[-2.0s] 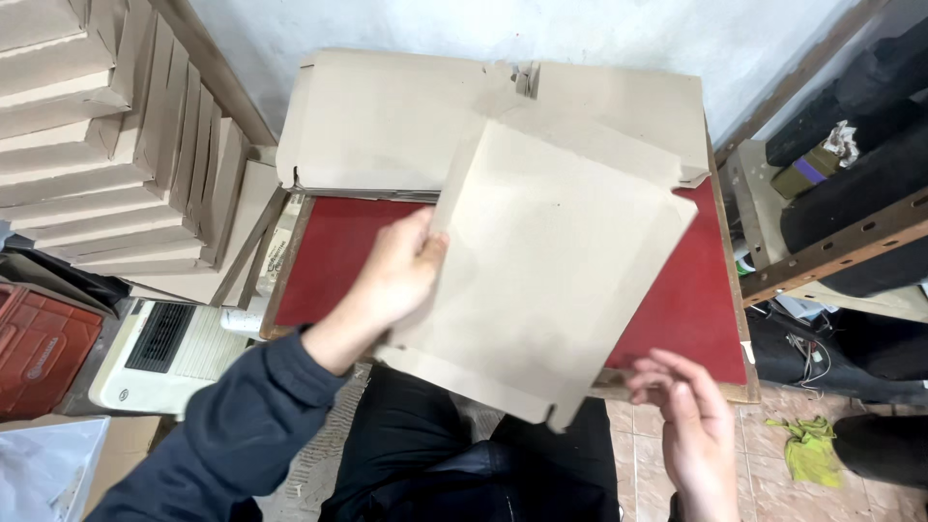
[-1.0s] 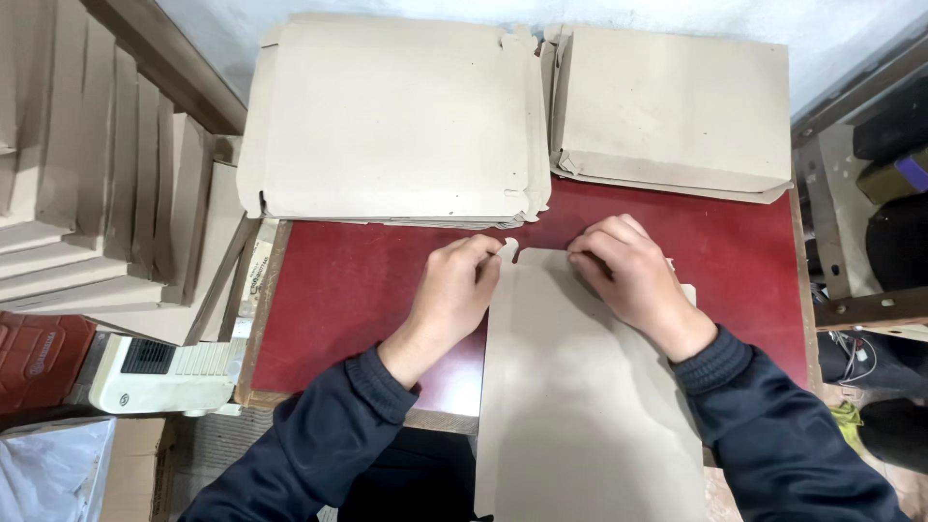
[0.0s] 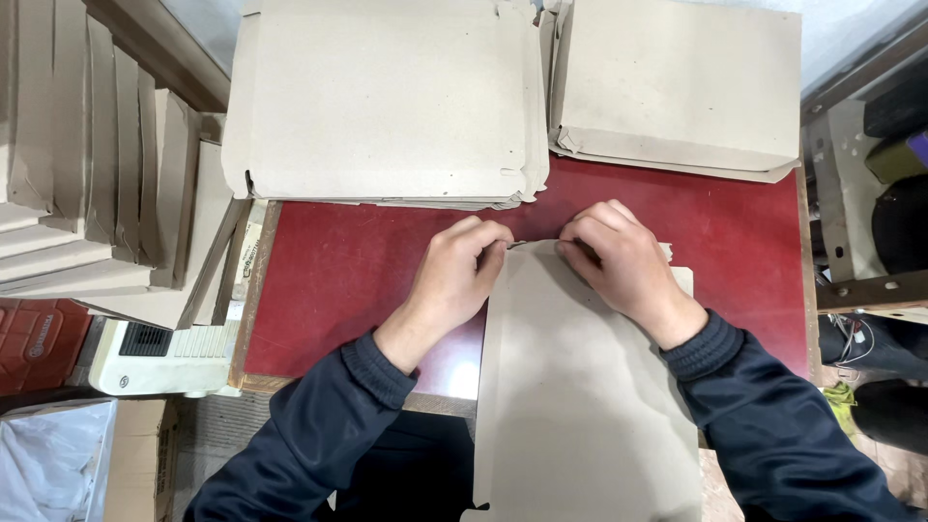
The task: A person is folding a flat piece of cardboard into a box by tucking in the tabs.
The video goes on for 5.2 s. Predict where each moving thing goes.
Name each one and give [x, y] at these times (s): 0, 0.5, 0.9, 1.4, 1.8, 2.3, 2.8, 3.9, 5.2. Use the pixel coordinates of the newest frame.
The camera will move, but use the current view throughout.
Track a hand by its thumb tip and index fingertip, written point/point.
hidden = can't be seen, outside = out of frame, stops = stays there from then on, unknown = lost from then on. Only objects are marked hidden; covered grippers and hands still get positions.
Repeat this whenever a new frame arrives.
small cardboard tray blank: [589, 386] [593, 387] [595, 388] [593, 386] [593, 386] [578, 378] [555, 365] [456, 318] [449, 311]
left hand: [496, 244]/[512, 241] [513, 244]/[522, 246] [519, 243]/[525, 239] [519, 244]/[526, 241] [520, 244]/[533, 241] [512, 243]/[524, 235] [427, 259]/[439, 249] [543, 427]/[544, 415] [536, 395]/[548, 396]
right hand: [564, 243]/[566, 237] [561, 246]/[562, 242] [559, 248]/[561, 242] [560, 248]/[561, 244] [560, 248]/[559, 244] [628, 215]/[622, 208] [667, 220]/[663, 214] [622, 439]/[601, 402] [572, 402]/[569, 406]

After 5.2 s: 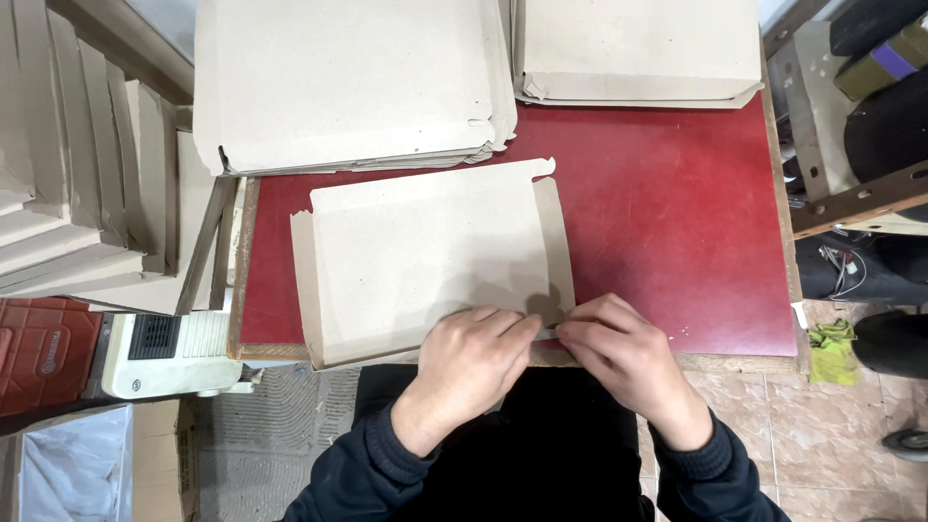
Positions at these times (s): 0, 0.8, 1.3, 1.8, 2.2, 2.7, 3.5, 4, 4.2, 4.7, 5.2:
small cardboard tray blank: [435, 264] [438, 261] [441, 261] [441, 259] [440, 259] [443, 258] [448, 271] [454, 269] [449, 268] stops
left hand: [525, 328]/[537, 330] [529, 332]/[543, 319] [534, 336]/[542, 327] [533, 332]/[542, 335] [531, 330]/[536, 340] [530, 331]/[537, 341] [549, 427]/[559, 357] [545, 230]/[520, 208] [580, 219]/[534, 225] [555, 228]/[536, 220] [563, 230]/[536, 239]
right hand: [561, 333]/[558, 338] [569, 331]/[554, 337] [578, 331]/[563, 332] [569, 332]/[553, 330] [567, 331]/[550, 338] [574, 332]/[558, 342] [608, 292]/[607, 285] [587, 172]/[576, 164] [586, 169]/[568, 169] [583, 182]/[574, 184] [563, 195]/[559, 182]

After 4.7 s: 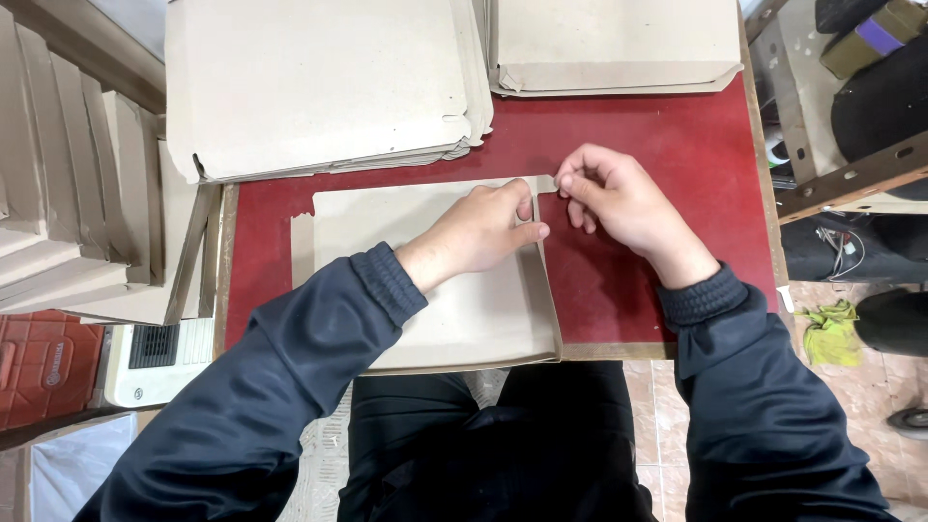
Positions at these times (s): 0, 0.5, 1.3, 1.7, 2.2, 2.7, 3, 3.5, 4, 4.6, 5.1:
small cardboard tray blank: [432, 278] [433, 278] [433, 280] [433, 281] [427, 277] [420, 274] [420, 274] [445, 302] [513, 327] [521, 334] [517, 339]
left hand: [541, 229]/[522, 221] [549, 230]/[522, 240] [554, 232]/[526, 243] [557, 230]/[525, 252] [567, 240]/[522, 260] [549, 272]/[517, 263] [548, 272]/[518, 264] [575, 365]/[542, 332] [592, 416]/[559, 384] [440, 213]/[455, 204] [466, 206]/[479, 203]
right hand: [568, 181]/[559, 183] [548, 194]/[544, 181] [543, 210]/[539, 189] [544, 216]/[539, 193] [553, 213]/[543, 199] [554, 216]/[546, 206] [552, 217]/[544, 208] [587, 194]/[559, 193] [539, 230]/[528, 204] [546, 229]/[520, 204] [519, 234]/[503, 218]

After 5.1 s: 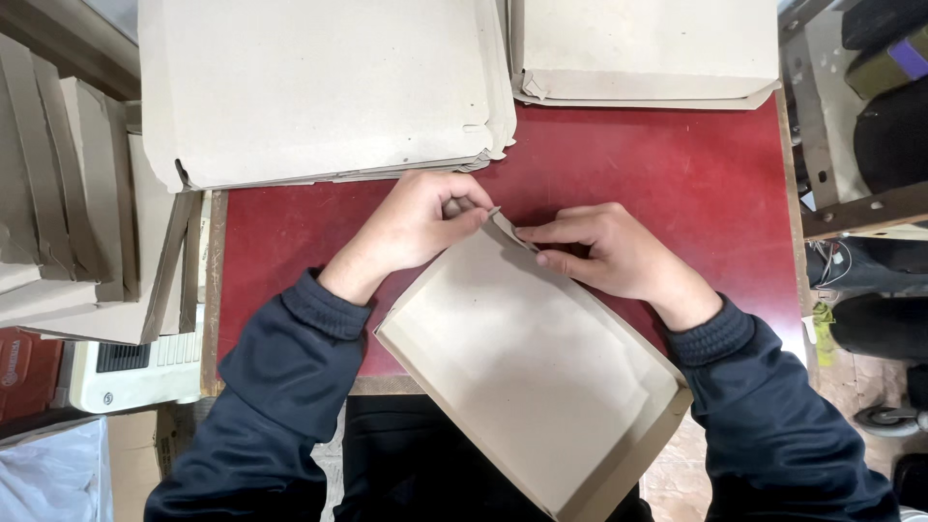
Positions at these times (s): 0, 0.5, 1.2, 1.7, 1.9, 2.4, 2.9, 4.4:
small cardboard tray blank: [532, 364] [531, 365] [533, 366] [533, 364] [533, 364] [526, 357] [519, 292] [494, 282]
large cardboard blank with hooked tabs: [325, 78] hidden hidden hidden hidden hidden hidden [150, 122]
left hand: [478, 219]/[493, 215] [484, 221]/[499, 215] [484, 222]/[503, 214] [478, 214]/[496, 211] [479, 214]/[494, 211] [451, 218]/[460, 205] [379, 237]/[372, 222] outside
right hand: [536, 251]/[518, 233] [537, 251]/[520, 231] [542, 243]/[524, 226] [541, 244]/[522, 225] [541, 242]/[524, 223] [590, 222]/[576, 197] [667, 176]/[655, 169] [608, 227]/[608, 202]

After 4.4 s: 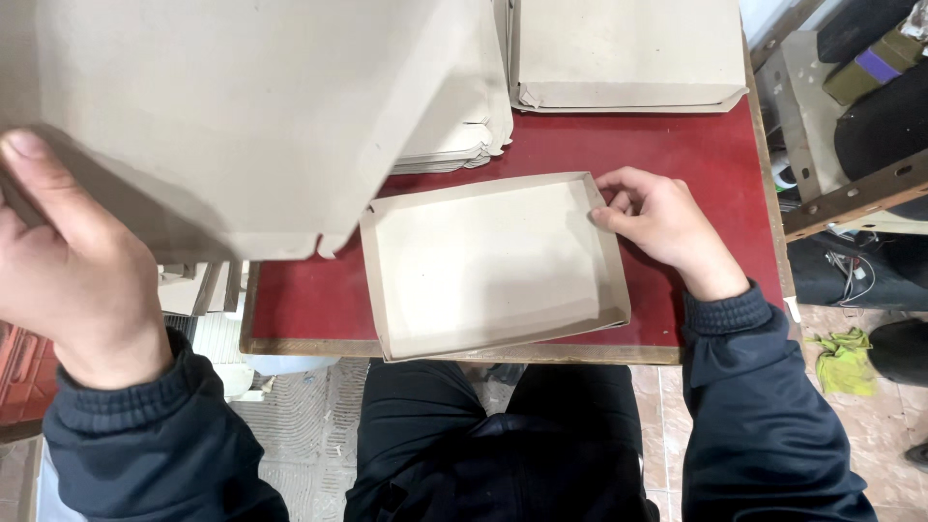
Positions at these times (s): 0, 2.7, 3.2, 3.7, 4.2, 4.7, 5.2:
small cardboard tray blank: [493, 267] [473, 263] [353, 268] [352, 244] stops
large cardboard blank with hooked tabs: [218, 101] hidden [693, 327] [629, 318] [609, 328] [609, 332] [604, 325]
left hand: [17, 145]/[21, 135] [363, 329]/[375, 316] [216, 295]/[257, 285] [510, 346]/[516, 343] [680, 211]/[694, 209] [673, 205]/[691, 213] [685, 223]/[718, 227]

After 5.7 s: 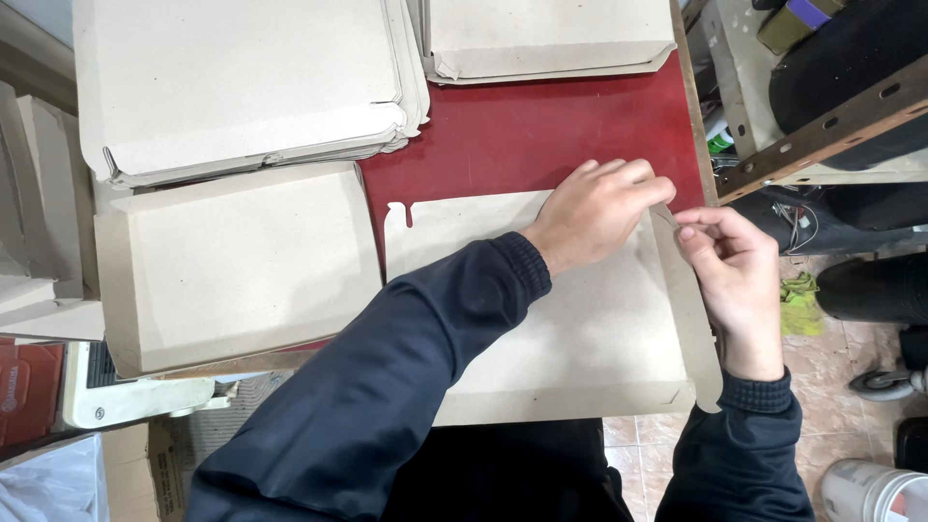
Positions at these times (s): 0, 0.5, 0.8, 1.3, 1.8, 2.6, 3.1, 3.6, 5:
large cardboard blank with hooked tabs: [552, 309] [529, 323] [531, 323] [527, 322] [524, 323] [524, 322] [523, 322] [523, 324] [515, 323]
left hand: [631, 198]/[653, 205] [634, 215]/[651, 226] [633, 214]/[647, 223] [630, 210]/[657, 225] [639, 223]/[653, 239] [641, 220]/[651, 231] [650, 222]/[655, 234] [653, 227]/[653, 237] [610, 223]/[622, 233]
right hand: [681, 230]/[677, 219] [671, 238]/[674, 230] [672, 246]/[668, 232] [658, 261]/[664, 234] [654, 264]/[668, 238] [656, 263]/[666, 230] [656, 262]/[665, 234] [664, 256]/[668, 236] [651, 272]/[646, 229]

